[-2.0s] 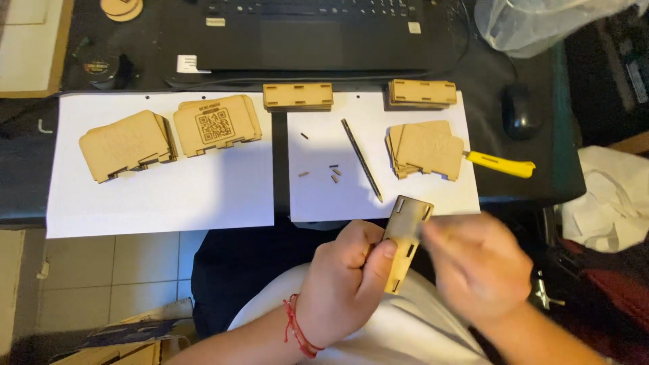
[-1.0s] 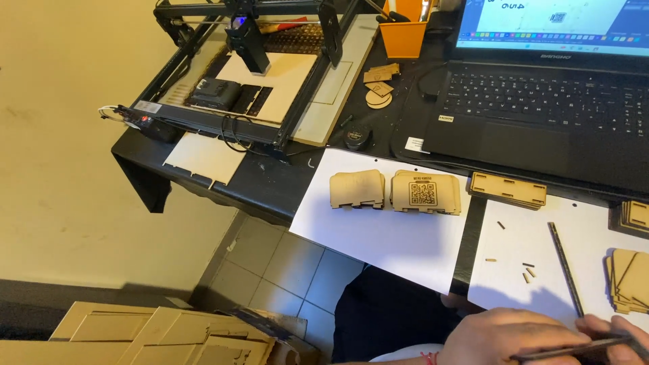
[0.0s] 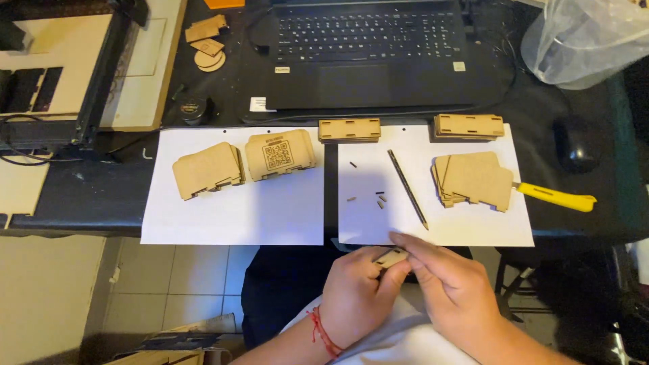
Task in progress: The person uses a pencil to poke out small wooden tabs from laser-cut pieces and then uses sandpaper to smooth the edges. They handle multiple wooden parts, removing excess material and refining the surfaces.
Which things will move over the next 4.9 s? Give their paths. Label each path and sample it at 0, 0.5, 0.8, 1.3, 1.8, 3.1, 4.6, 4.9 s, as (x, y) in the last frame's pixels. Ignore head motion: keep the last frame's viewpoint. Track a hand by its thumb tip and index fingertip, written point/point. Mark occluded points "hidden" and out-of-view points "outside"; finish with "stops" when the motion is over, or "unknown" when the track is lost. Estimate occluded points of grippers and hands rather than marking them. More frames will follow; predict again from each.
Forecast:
slotted wooden strip: (388, 261) (394, 260) (401, 270) (407, 284) (414, 280) (417, 233) (359, 118) (357, 117)
left hand: (403, 264)/(396, 276) (404, 263)/(388, 284) (413, 273)/(404, 276) (417, 291)/(405, 294) (417, 290)/(404, 300) (451, 281)/(423, 241) (362, 131)/(369, 113) (363, 128)/(369, 108)
right hand: (414, 263)/(396, 241) (418, 263)/(398, 242) (419, 259)/(401, 243) (425, 282)/(398, 264) (444, 284)/(419, 261) (436, 272)/(443, 294) (485, 259)/(465, 273) (482, 259)/(464, 271)

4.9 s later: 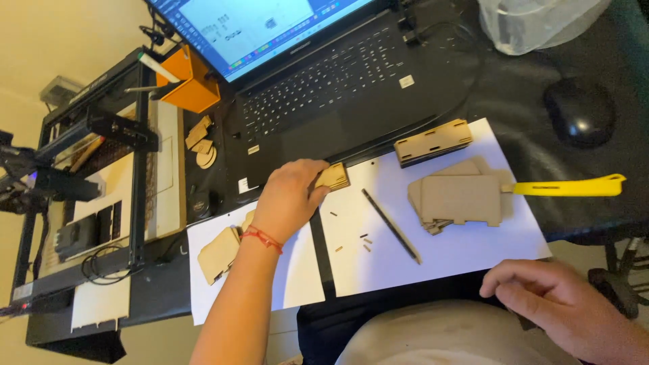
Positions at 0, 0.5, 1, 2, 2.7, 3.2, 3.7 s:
slotted wooden strip: (433, 140) (433, 140) (422, 155) (342, 262) (343, 261) (332, 256) (347, 281)
black pencil: (391, 226) (391, 226) (391, 226) (391, 221) (365, 237) (371, 230) (341, 265)
dark gray sandpaper: (525, 320) (532, 303) (548, 316) (402, 233) (386, 244) (407, 238) (409, 236)
left hand: (324, 188)/(326, 166) (418, 169)/(414, 151) (418, 173)/(415, 148) (329, 258)/(338, 261) (325, 255)/(339, 259) (316, 261)/(327, 268) (335, 275)/(339, 287)
right hand: (498, 285)/(483, 300) (539, 287)/(498, 282) (556, 304)/(515, 296) (382, 244)/(389, 242) (368, 243)/(369, 241) (387, 245)/(408, 245) (416, 250)/(391, 212)

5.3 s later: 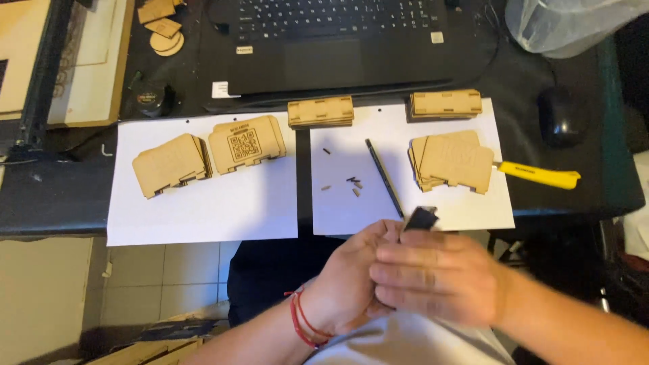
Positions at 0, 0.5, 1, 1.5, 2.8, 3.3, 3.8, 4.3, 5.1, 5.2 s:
slotted wooden strip: hidden (402, 238) (378, 220) (392, 231) hidden (384, 235) (373, 246) (346, 186) (313, 112) (309, 104)
dark gray sandpaper: (419, 223) (428, 217) (409, 229) (429, 217) (413, 216) (413, 221) (403, 219) (481, 204) (548, 245) (538, 249)
left hand: (391, 234)/(402, 239) (394, 249)/(386, 233) (363, 227)/(363, 212) (381, 239)/(376, 224) (379, 260)/(396, 262) (389, 245)/(395, 224) (390, 242)/(372, 252) (326, 196)/(331, 181) (380, 109)/(377, 101) (415, 115)/(411, 100)
right hand: (416, 253)/(390, 243) (438, 224)/(422, 204) (434, 253)/(419, 240) (433, 226)/(433, 214) (396, 261)/(376, 249) (423, 226)/(413, 219) (398, 256)/(377, 235) (495, 210)/(477, 205) (556, 253)/(552, 241) (549, 257)/(545, 241)

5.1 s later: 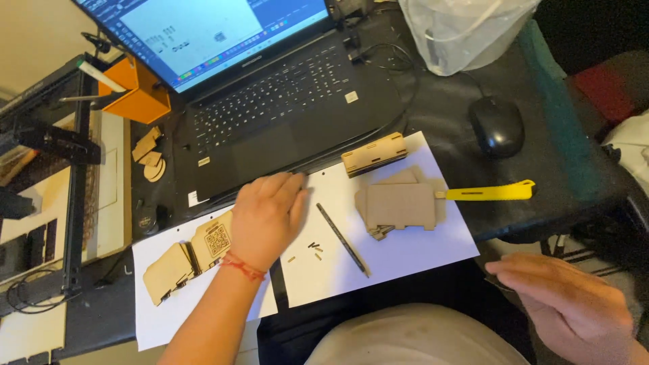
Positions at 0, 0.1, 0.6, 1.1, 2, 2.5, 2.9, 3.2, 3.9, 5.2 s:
slotted wooden strip: (373, 152) (373, 152) (348, 148) (292, 258) (300, 258) stops
black pencil: (344, 240) (344, 240) (344, 240) (339, 231) (316, 231) (320, 255) (314, 260) (317, 259) (312, 259) (307, 253)
dark gray sandpaper: (497, 282) (495, 285) (494, 315) (432, 286) (338, 243) (334, 260) (328, 264) (329, 262) (325, 262) (320, 256)
left hand: (306, 188)/(304, 181) (341, 182)/(336, 169) (343, 171)/(336, 155) (283, 277)/(276, 257) (275, 253)/(288, 239) (277, 252)/(282, 233) stops
right hand: (508, 289)/(498, 278) (512, 291)/(496, 276) (501, 302)/(473, 287) (352, 257)/(372, 251) (317, 252)/(317, 248) (315, 256)/(309, 253) (312, 258)/(305, 255) (312, 258)/(307, 256) (308, 256)/(302, 254) (301, 250)/(297, 246)

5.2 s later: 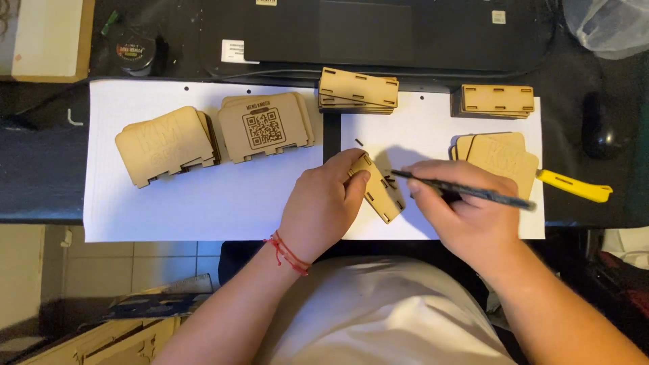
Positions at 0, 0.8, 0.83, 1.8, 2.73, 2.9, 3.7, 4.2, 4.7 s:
slotted wooden strip: (375, 189) (378, 189) (378, 190) (375, 193) (377, 190) (378, 191) (403, 183) (464, 189) (445, 202)
black pencil: (461, 190) (438, 176) (436, 175) (428, 189) (415, 195) (419, 193) (479, 199) (536, 194) (479, 185)
dark gray sandpaper: (449, 197) (425, 185) (423, 184) (413, 197) hidden hidden hidden hidden (486, 266)
left hand: (363, 174)/(360, 153) (367, 173)/(362, 154) (367, 174)/(363, 154) (369, 198)/(364, 137) (375, 195)/(367, 154) (374, 196)/(369, 154) (366, 158)/(361, 181) (424, 186)/(416, 216) (442, 227)/(431, 162)
right hand: (412, 181)/(413, 174) (395, 168)/(396, 164) (394, 168)/(395, 164) (380, 182)/(385, 177) (377, 182)/(375, 179) (379, 183)/(379, 178) (460, 216)/(447, 219) (506, 199)/(503, 236) (466, 205)/(475, 244)

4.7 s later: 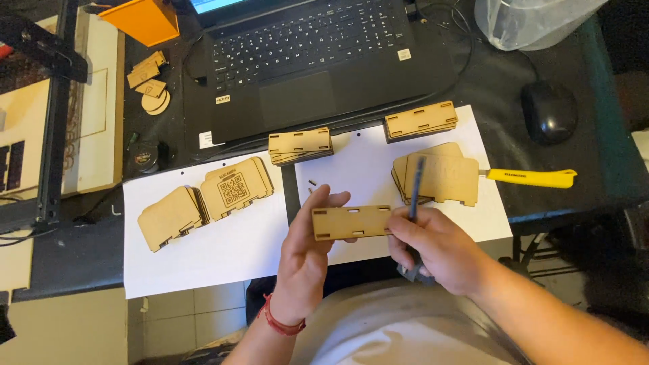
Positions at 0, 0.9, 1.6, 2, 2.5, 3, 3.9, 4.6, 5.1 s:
slotted wooden strip: (352, 222) (292, 238) (348, 306) (376, 351) outside outside outside outside outside
black pencil: (415, 198) hidden (277, 228) stops
dark gray sandpaper: (416, 272) (359, 199) (409, 289) (476, 335) outside outside outside outside outside
left hand: (320, 245)/(328, 193) (280, 226)/(279, 212) (344, 300)/(360, 273) (374, 343)/(386, 329) outside outside outside outside outside
right hand: (387, 220)/(405, 253) (376, 210)/(336, 184) (466, 335)/(426, 276) outside/(486, 301) outside outside outside outside outside

